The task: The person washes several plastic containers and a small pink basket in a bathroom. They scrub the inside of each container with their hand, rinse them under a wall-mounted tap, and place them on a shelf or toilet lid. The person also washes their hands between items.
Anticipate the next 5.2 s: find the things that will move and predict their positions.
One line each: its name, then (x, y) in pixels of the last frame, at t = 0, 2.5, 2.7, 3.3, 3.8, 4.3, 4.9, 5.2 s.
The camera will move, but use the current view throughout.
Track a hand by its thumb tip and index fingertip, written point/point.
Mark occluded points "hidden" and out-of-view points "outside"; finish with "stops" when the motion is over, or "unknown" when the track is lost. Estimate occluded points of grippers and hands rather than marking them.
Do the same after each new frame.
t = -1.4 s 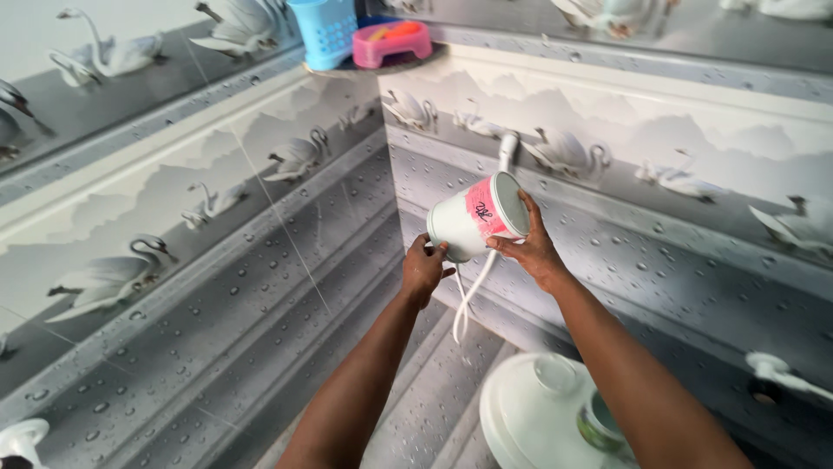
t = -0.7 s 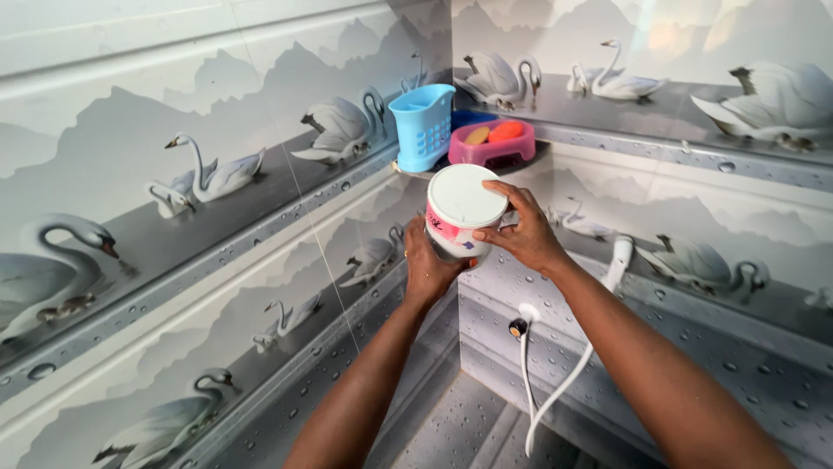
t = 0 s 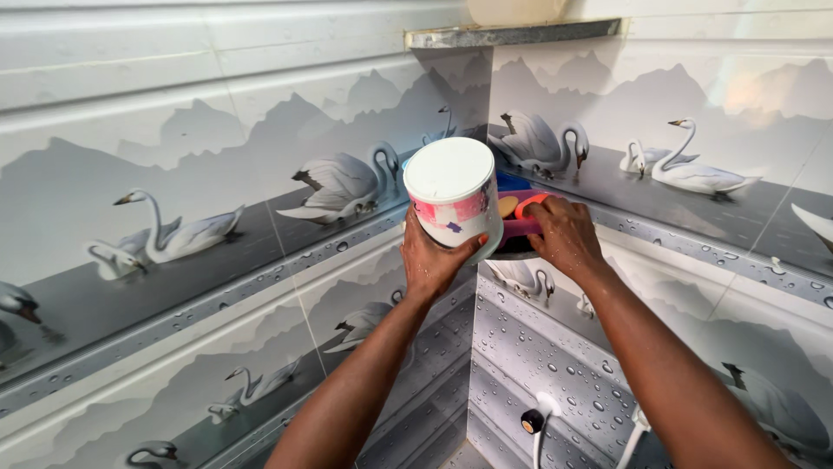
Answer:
white container with pink label: (453, 198) (513, 199) stops
pink soap dish: (521, 215) (467, 12) (486, 8) (480, 15) (464, 2) (470, 2) outside outside
red-orange soap bar: (528, 206) hidden hidden (466, 28) outside outside (492, 33) outside
yellow soap bar: (506, 206) hidden hidden (447, 6) outside outside (436, 11) hidden
left hand: (486, 240)/(422, 195) (472, 148)/(432, 110) (473, 134)/(436, 94) (469, 97)/(420, 45) (466, 56)/outside (461, 68)/(431, 0) (503, 55)/outside (521, 8)/(470, 17)
right hand: (531, 239)/(530, 214) (501, 4)/(481, 2) (465, 16)/outside (468, 57)/(461, 3) (464, 18)/outside (464, 36)/outside unknown

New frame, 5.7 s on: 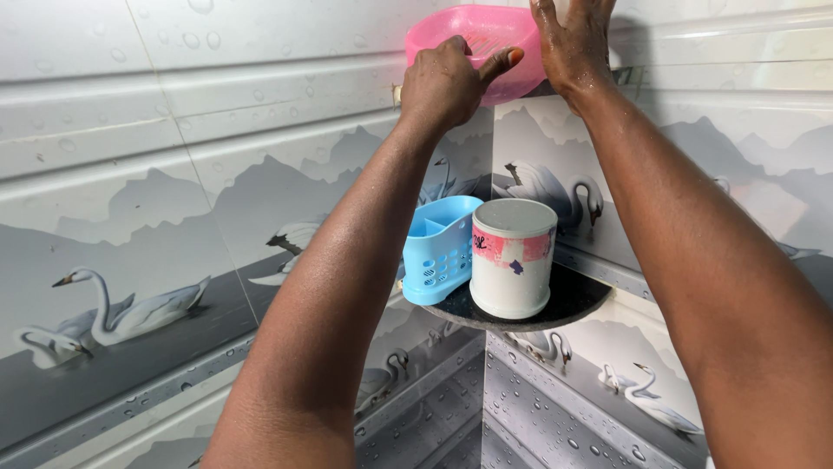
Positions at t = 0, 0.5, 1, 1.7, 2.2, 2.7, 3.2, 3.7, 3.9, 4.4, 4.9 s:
pink soap dish: (478, 52) (479, 58) (469, 184) (456, 416) outside outside outside outside outside outside outside
left hand: (523, 60)/(466, 60) (517, 85)/(465, 65) (481, 230)/(445, 191) (433, 436)/(414, 398) outside outside outside outside outside outside outside
right hand: outside (531, 47)/(546, 22) (532, 156)/(529, 137) (496, 428)/(493, 374) outside outside outside outside outside outside outside

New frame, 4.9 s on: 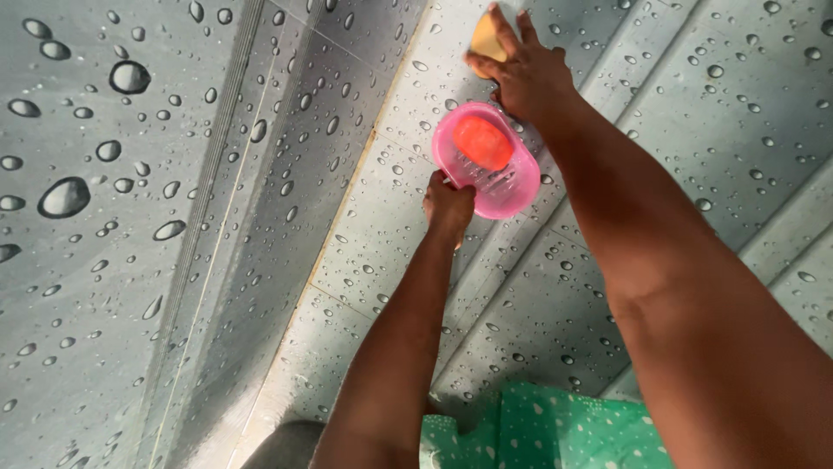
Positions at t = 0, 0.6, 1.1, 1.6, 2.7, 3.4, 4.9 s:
pink soap dish: (485, 162) (482, 162) (532, 168) outside hidden outside hidden
red-orange soap bar: (483, 142) (476, 145) (514, 139) outside hidden outside hidden
yellow soap bar: (487, 42) (584, 102) (609, 198) hidden hidden hidden hidden
left hand: (474, 189)/(453, 174) (468, 190)/(444, 176) (490, 203)/(462, 185) (709, 162)/(645, 135) outside outside unknown
right hand: (497, 87)/(467, 54) (561, 126)/(550, 104) (550, 161)/(558, 105) outside unknown

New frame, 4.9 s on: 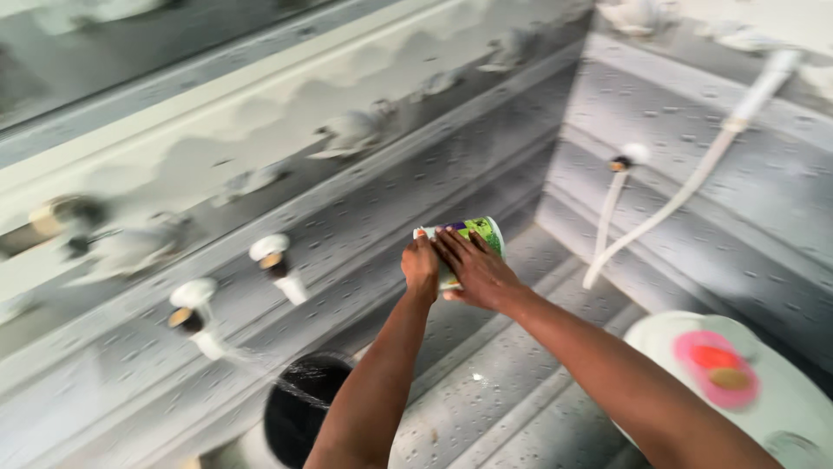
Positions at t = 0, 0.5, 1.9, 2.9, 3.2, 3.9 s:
white container with green label: (463, 250) (338, 300) (290, 340) (295, 354) (296, 352) (282, 350)
left hand: (422, 232)/(428, 244) (279, 298)/(302, 300) (257, 347)/(277, 355) (260, 353)/(277, 363) (260, 351)/(284, 357) (251, 344)/(280, 353)
right hand: (448, 289)/(435, 236) (328, 350)/(291, 293) (286, 367)/(257, 341) (288, 376)/(274, 348) (285, 378)/(271, 345) (267, 389)/(250, 351)

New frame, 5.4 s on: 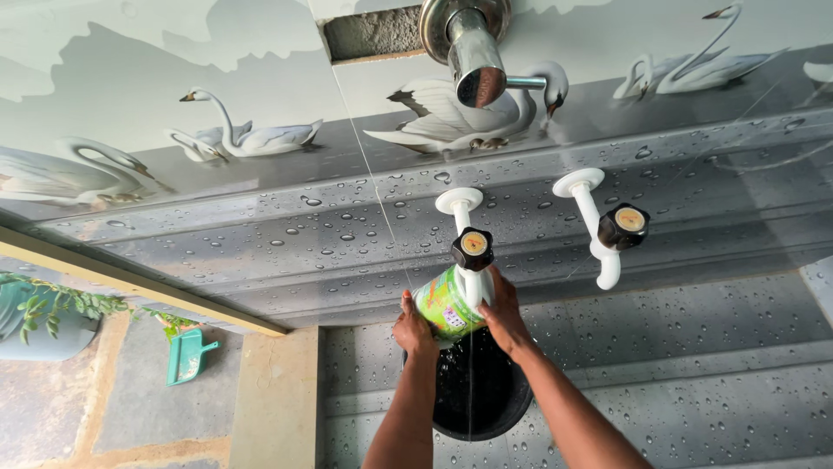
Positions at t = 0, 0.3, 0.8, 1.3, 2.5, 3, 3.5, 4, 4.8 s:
white container with green label: (452, 304) (462, 318) (453, 317) (465, 336) (473, 283) (483, 299) (473, 296) (462, 306) (511, 287)
left hand: (407, 291)/(425, 312) (419, 294)/(435, 307) (409, 296)/(423, 322) (428, 300)/(429, 313) (454, 300)/(439, 297) (432, 300)/(441, 306) (423, 301)/(437, 304) (449, 314)/(440, 301) (454, 302)/(490, 302)
right hand: (467, 295)/(483, 261) (478, 277)/(484, 273) (466, 288)/(475, 280) (495, 291)/(491, 286) (499, 293)/(495, 280) (510, 286)/(505, 275) (499, 280)/(493, 269) (490, 289)/(483, 271) (517, 316)/(518, 310)

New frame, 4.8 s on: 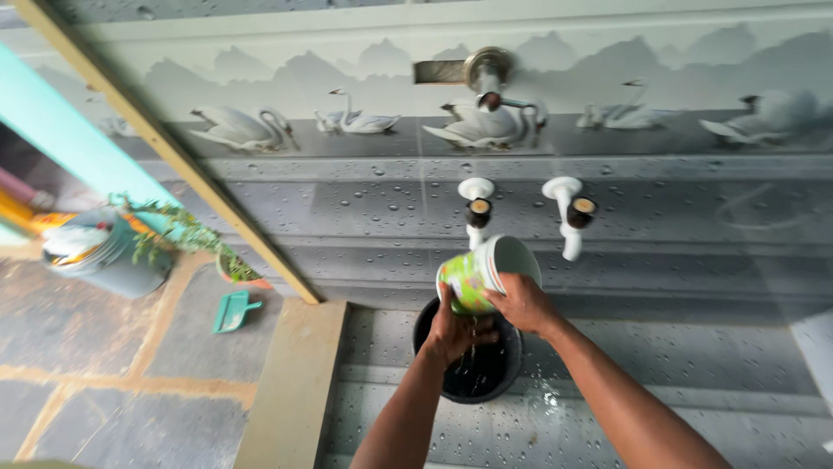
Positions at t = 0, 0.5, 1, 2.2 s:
white container with green label: (487, 275) (586, 285) (597, 286) (631, 269)
left hand: (440, 281)/(471, 290) (537, 258)/(571, 253) (546, 255)/(577, 255) (579, 243)/(588, 254)
right hand: (486, 294)/(489, 292) (561, 292)/(561, 266) (604, 260)/(578, 251) (590, 249)/(584, 237)

